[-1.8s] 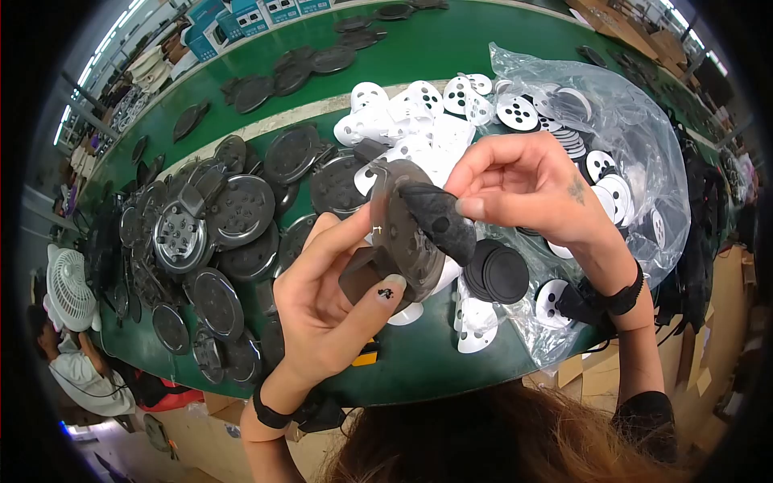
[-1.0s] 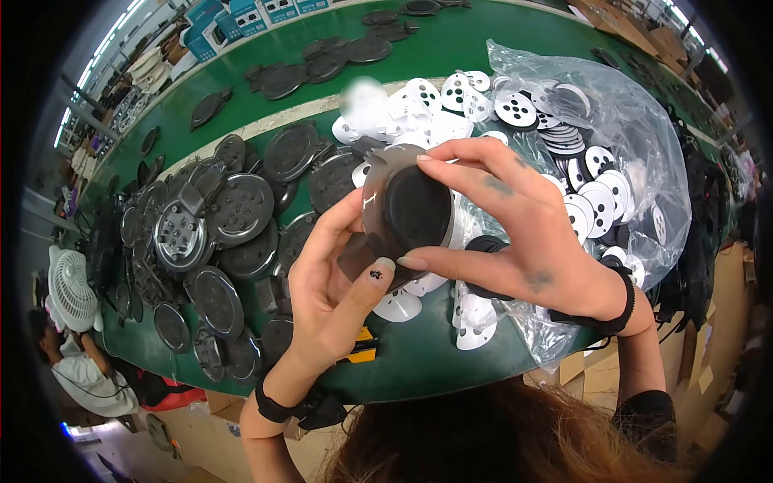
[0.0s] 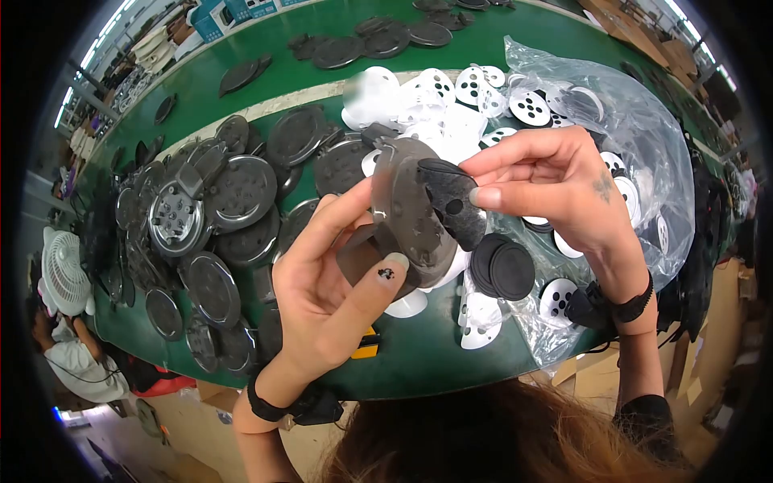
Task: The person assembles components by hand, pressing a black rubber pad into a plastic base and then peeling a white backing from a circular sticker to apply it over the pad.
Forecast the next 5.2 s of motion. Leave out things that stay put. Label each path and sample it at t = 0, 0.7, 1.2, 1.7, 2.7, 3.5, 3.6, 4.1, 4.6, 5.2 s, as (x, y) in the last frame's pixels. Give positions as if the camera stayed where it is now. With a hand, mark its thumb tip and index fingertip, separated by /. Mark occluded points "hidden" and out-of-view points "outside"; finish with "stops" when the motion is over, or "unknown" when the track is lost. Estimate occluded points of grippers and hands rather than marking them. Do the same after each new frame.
translucent gray plastic base: (411, 211) (420, 223) (417, 220) (434, 216) (398, 36) stops
black rubber pad: (453, 202) (458, 210) (447, 210) (444, 213) (400, 35) stops
translucent gray plastic base: (337, 52) (337, 52) (337, 52) (337, 52) (462, 38) (472, 42) (474, 43) (454, 51) (427, 38) (295, 236)
left hand: (393, 262)/(375, 175) (403, 273)/(391, 182) (395, 257)/(380, 184) (392, 253)/(383, 179) (399, 242)/(377, 177) (406, 256)/(392, 193) (402, 247)/(390, 188) (409, 254)/(403, 202) (421, 262)/(418, 216) (424, 280)/(430, 234)
right hand: (491, 201)/(470, 168) (495, 201)/(471, 174) (482, 207)/(465, 184) (446, 234)/(457, 156) (447, 32)/(468, 14) (468, 68)/(487, 32) (471, 65)/(488, 32) (462, 63)/(472, 44) (439, 46)/(442, 16) (298, 199)/(281, 187)

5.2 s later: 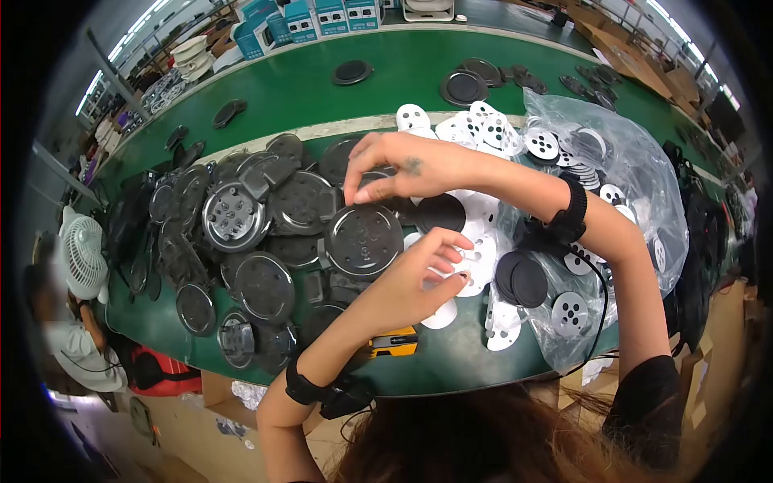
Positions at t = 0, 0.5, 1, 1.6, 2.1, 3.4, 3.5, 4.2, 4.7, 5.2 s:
translucent gray plastic base: (364, 239) (381, 247) (436, 238) (477, 206) (350, 217) (454, 318) (459, 316) (475, 302) (474, 298) (457, 313)
white perforated sticker backing: hidden hidden hidden hidden hidden (452, 219) (450, 219) (450, 221) (447, 221) (487, 178)
left hand: (463, 282)/(468, 247) (380, 280)/(362, 196) (415, 226)/(414, 196) (419, 215)/(424, 185) (281, 183)/(317, 174) (440, 245)/(431, 254) (441, 245)/(430, 253) (448, 253)/(438, 253) (449, 253)/(433, 254) (424, 244)/(416, 251)
right hand: (366, 210)/(348, 200) (473, 174)/(474, 166) (463, 259)/(445, 245) (504, 225)/(483, 212) (453, 245)/(453, 204) (477, 254)/(481, 237) (480, 256)/(483, 236) (476, 266)/(484, 248) (476, 271)/(485, 253) (522, 175)/(515, 170)

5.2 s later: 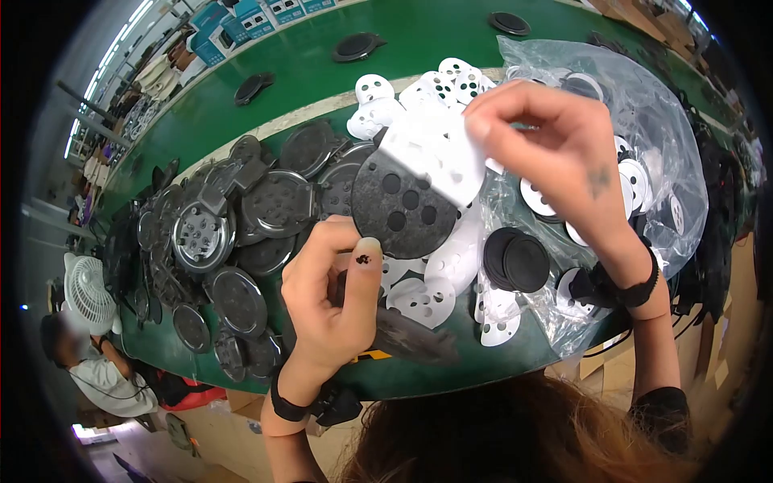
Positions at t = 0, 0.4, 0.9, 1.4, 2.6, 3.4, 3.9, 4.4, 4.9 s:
translucent gray plastic base: (408, 334) (395, 338) (402, 373) (391, 343) (374, 242) (391, 238) (380, 201) (379, 203) (354, 195)
black rubber pad: (405, 203) (404, 193) (455, 295) (421, 238) (436, 229) (426, 225) (397, 200) (390, 200) (407, 178)
white perforated sticker backing: (435, 151) (467, 134) hidden hidden hidden hidden hidden hidden hidden
left hand: (369, 246)/(362, 256) (355, 232)/(358, 242) (394, 265)/(373, 235) (363, 240)/(329, 233) (360, 262)/(361, 191) (399, 270)/(387, 208) (349, 248)/(332, 180) (343, 230)/(337, 174) (346, 246)/(323, 215)
right hand: (483, 138)/(473, 134) (467, 125)/(462, 101) (475, 260)/(409, 230) (458, 219)/(431, 218) (476, 221)/(477, 213) (466, 238)/(466, 229) (431, 247)/(434, 148) (428, 260)/(424, 133) (450, 206)/(450, 166)

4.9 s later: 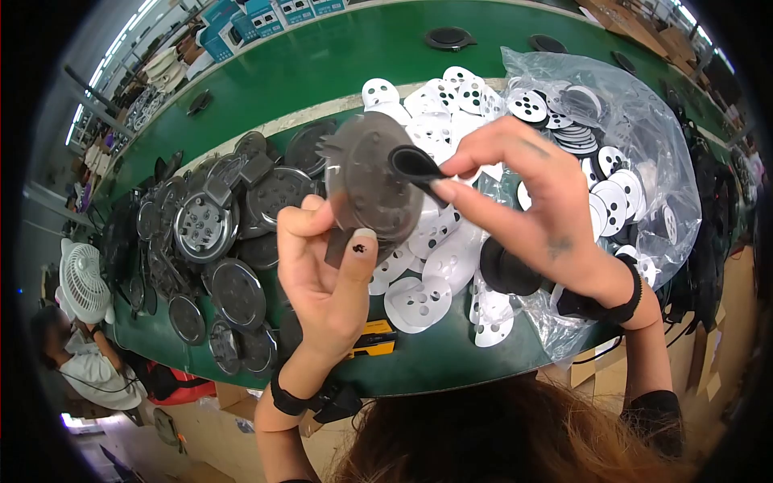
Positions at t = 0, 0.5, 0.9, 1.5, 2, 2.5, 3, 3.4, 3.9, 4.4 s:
translucent gray plastic base: (376, 179) (379, 204) (378, 211) (394, 202) (377, 209) (443, 20) stops
black rubber pad: (418, 171) (425, 196) (423, 201) (400, 197) (379, 211) (443, 19) stops
translucent gray plastic base: (358, 192) (358, 192) (358, 192) hidden hidden (342, 198) (355, 180) (350, 155) (347, 205) (358, 329)
black rubber pad: hidden hidden hidden hidden hidden (538, 198) (538, 198) (539, 198) (540, 198) (523, 173)
white perforated sticker backing: hidden hidden hidden hidden hidden (538, 198) (538, 198) (539, 198) (540, 198) (522, 171)
left hand: (352, 238)/(332, 207) (383, 251)/(359, 210) (388, 254)/(367, 210) (358, 236)/(351, 195) (386, 216)/(350, 185) (358, 238)/(341, 188) (357, 214)/(347, 171) (283, 172)/(310, 153) (253, 184)/(288, 169) (370, 217)/(388, 237)
right hand: (452, 204)/(454, 166) (454, 186)/(447, 174) (456, 194)/(451, 183) (434, 224)/(424, 145) (415, 176)/(406, 189) (438, 55)/(457, 46) (431, 161)/(412, 131) (375, 186)/(362, 139) (538, 222)/(537, 186) (543, 193)/(542, 175)

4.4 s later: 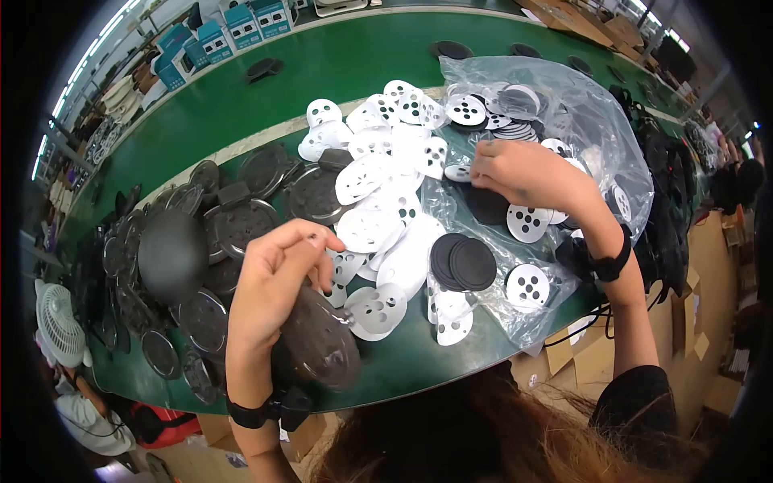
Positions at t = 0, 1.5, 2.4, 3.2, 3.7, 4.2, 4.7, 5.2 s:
translucent gray plastic base: (318, 338) (379, 334) (371, 338) (370, 391) (343, 242) (357, 246) (363, 248) (357, 223)
black rubber pad: (463, 174) (356, 219) (366, 212) (409, 261) (428, 164) (386, 233) (383, 234) (362, 207)
white perforated sticker backing: (461, 173) (359, 215) (429, 93) hidden hidden hidden hidden hidden
left hand: (316, 231)/(336, 248) (365, 269)/(366, 266) (337, 259)/(349, 279) (386, 299)/(402, 309) (264, 229)/(310, 202) (319, 277)/(317, 204) (331, 284)/(323, 216) (339, 270)/(317, 200)
right hand: (485, 191)/(483, 174) (405, 262)/(380, 244) (458, 111)/(449, 101) (470, 277)/(374, 230) (457, 149)/(450, 158) (431, 228)/(437, 220) (436, 229)/(442, 222) (417, 242)/(418, 201)

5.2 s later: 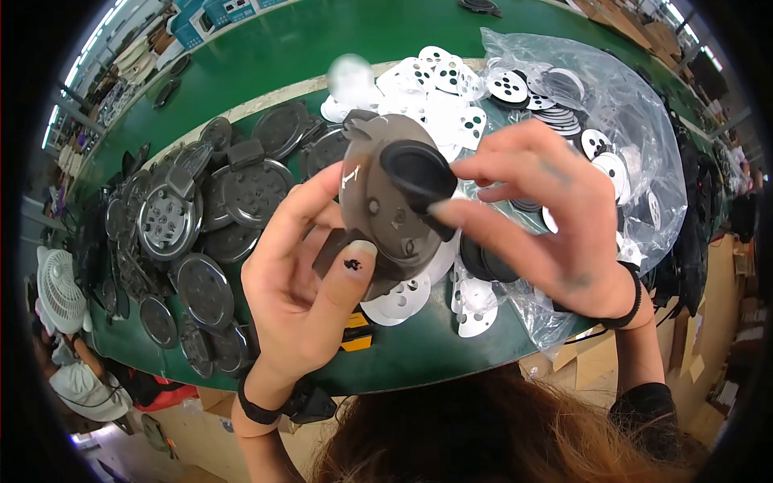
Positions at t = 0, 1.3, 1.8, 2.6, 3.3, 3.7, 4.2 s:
translucent gray plastic base: (393, 197) outside stops
black rubber pad: (419, 179) outside stops
translucent gray plastic base: (258, 192) (252, 193) (261, 190) (309, 219) (348, 153) (399, 231) (379, 196)
black rubber pad with white backing: (536, 183) (536, 183) (539, 181) (482, 269) (456, 200) (439, 217) (403, 188)
left hand: (366, 254)/(344, 163) (286, 207)/(257, 150) (281, 219)/(271, 169) (238, 173)/(255, 164) (341, 211)/(253, 117) (358, 262)/(397, 226) (376, 262)/(386, 210)
right hand: (461, 226)/(469, 178) (492, 83)/(480, 67) (517, 191)/(511, 164) (448, 218)/(401, 161) (441, 164)/(418, 151) (469, 244)/(462, 231) (452, 260)/(430, 233)

